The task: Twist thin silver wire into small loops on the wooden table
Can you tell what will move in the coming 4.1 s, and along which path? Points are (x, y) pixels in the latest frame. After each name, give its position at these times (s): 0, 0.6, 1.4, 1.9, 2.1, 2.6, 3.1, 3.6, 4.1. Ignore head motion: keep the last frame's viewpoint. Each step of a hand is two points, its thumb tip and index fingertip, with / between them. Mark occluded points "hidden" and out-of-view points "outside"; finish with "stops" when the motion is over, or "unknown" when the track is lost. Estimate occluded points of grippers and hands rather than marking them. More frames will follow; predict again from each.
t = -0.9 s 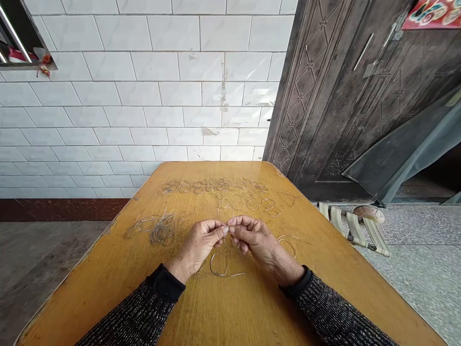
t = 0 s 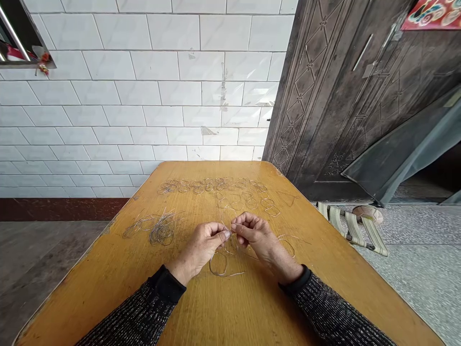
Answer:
thin silver wire: (230, 229) (226, 227) (219, 227) (221, 227) (223, 223) (225, 222) (227, 225) (222, 225) (222, 226)
left hand: (232, 233)/(229, 243) (223, 223)/(225, 227) (219, 220)/(217, 222) (220, 220)/(220, 221) (223, 223)/(223, 225) (226, 227)/(228, 230) (227, 228)/(229, 233) (221, 223)/(220, 231) (222, 227)/(220, 232)
right hand: (231, 225)/(237, 228) (233, 220)/(229, 224) (225, 233)/(221, 239) (228, 232)/(225, 238) (227, 227)/(229, 235) (231, 225)/(232, 231) (235, 227)/(226, 231) (229, 232)/(225, 218) (226, 239)/(226, 226)

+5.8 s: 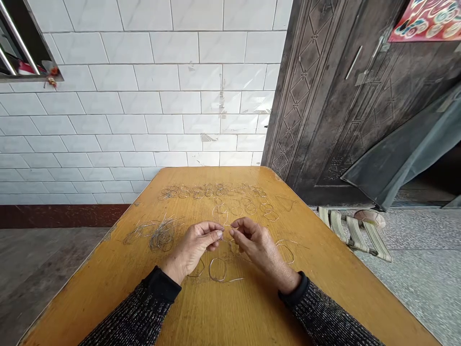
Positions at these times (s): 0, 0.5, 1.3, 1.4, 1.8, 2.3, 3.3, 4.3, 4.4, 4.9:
thin silver wire: (226, 227) (233, 239) (222, 230) (224, 230) (226, 232) (228, 236) (229, 233) (227, 230) stops
left hand: (224, 233)/(224, 233) (229, 243)/(232, 245) (223, 228)/(223, 235) (224, 229)/(224, 233) (225, 232)/(223, 231) (224, 230)/(223, 234) (223, 237)/(228, 243) stops
right hand: (232, 230)/(232, 232) (238, 221)/(235, 229) (224, 240)/(225, 238) (225, 238)/(227, 238) (227, 235)/(234, 238) (233, 239)/(236, 238) (229, 241)/(236, 242) (226, 238)/(232, 239) (227, 237)/(230, 236) (228, 237)/(230, 234)

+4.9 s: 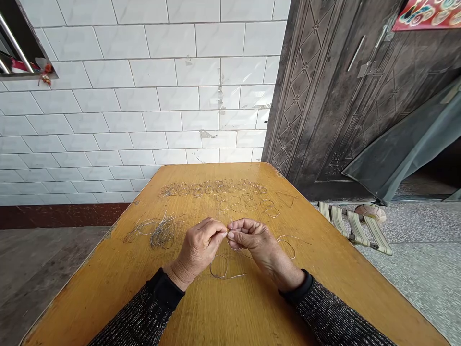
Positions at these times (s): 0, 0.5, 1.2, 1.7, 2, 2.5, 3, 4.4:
thin silver wire: (228, 227) (225, 225) (222, 222) (226, 228) (227, 226) (220, 220) (229, 208) (238, 208)
left hand: (224, 231)/(227, 237) (221, 224)/(221, 223) (226, 228)/(221, 223) (227, 232)/(227, 232) (226, 231)/(225, 232) (221, 223)/(216, 224) (220, 224)/(223, 227) (220, 229)/(225, 232)
right hand: (229, 235)/(231, 231) (228, 231)/(230, 229) (231, 226)/(238, 234) (232, 230)/(235, 236) (230, 230)/(233, 236) (228, 226)/(232, 234) (241, 216)/(244, 221) (253, 215)/(251, 218)

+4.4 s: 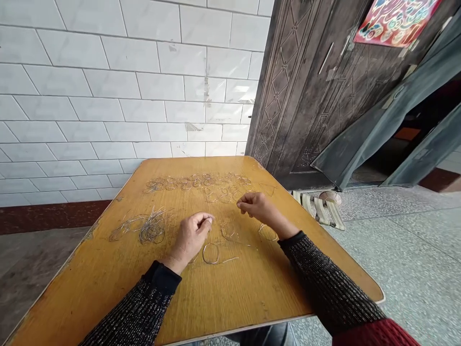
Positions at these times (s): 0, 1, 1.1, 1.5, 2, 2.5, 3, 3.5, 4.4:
thin silver wire: (233, 234) (230, 228) (229, 228) (230, 228) (225, 225) (227, 223) (229, 227) (225, 228) (225, 217)
left hand: (211, 220)/(215, 222) (217, 221)/(217, 216) (219, 223)/(220, 218) (219, 224)/(216, 223) (219, 223)/(216, 223) (225, 226)/(225, 228) (224, 226)/(221, 227) (217, 217)/(214, 222) (216, 216)/(217, 217)
right hand: (240, 205)/(239, 208) (228, 222)/(225, 225) (228, 223)/(227, 224) (237, 209)/(232, 206) (227, 218)/(221, 208) (226, 216)/(225, 222) (230, 210)/(228, 213) (228, 212)/(229, 217) (230, 214)/(228, 214)

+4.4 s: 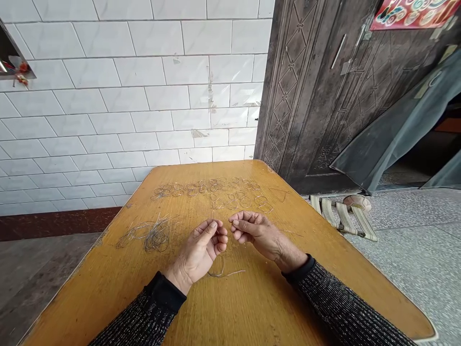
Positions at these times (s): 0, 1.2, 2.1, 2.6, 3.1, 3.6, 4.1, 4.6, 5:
thin silver wire: (226, 226) (227, 226) (228, 233) (224, 226) (225, 234) (229, 240) (230, 247) (224, 252) (218, 245)
left hand: (218, 225)/(220, 226) (221, 228)/(223, 230) (222, 228)/(223, 233) (221, 228)/(220, 237) (223, 232)/(223, 241) (225, 237)/(226, 244) (227, 245)/(227, 252) (224, 247)/(224, 256) (220, 235)/(221, 243)
right hand: (233, 222)/(231, 222) (230, 228)/(232, 235) (226, 229)/(229, 235) (231, 224)/(229, 217) (241, 214)/(232, 223) (248, 207)/(242, 219) (244, 207)/(238, 220) (238, 219)/(229, 208) (237, 229)/(226, 223)

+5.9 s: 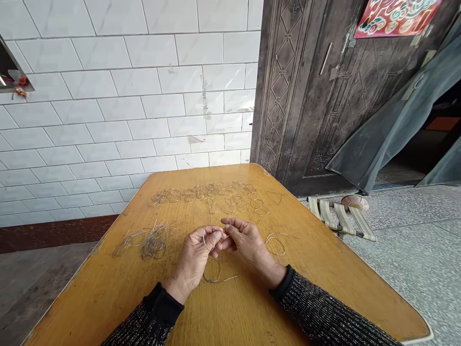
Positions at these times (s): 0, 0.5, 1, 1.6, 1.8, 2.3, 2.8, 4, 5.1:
thin silver wire: (216, 235) (219, 225) (219, 225) (221, 238) (220, 239) (220, 239) (218, 239) (219, 239) (223, 240)
left hand: (221, 233)/(222, 234) (209, 226)/(207, 229) (211, 228)/(210, 228) (221, 239)/(218, 244) (222, 240)/(220, 247) (222, 240)/(221, 250) (218, 236)/(217, 248) (220, 238)/(218, 246) (226, 250)/(224, 253)
right hand: (224, 223)/(221, 222) (229, 220)/(230, 224) (230, 219)/(229, 224) (230, 236)/(227, 243) (230, 240)/(227, 245) (232, 241)/(229, 247) (225, 240)/(221, 241) (220, 233)/(222, 239) (222, 237)/(231, 245)

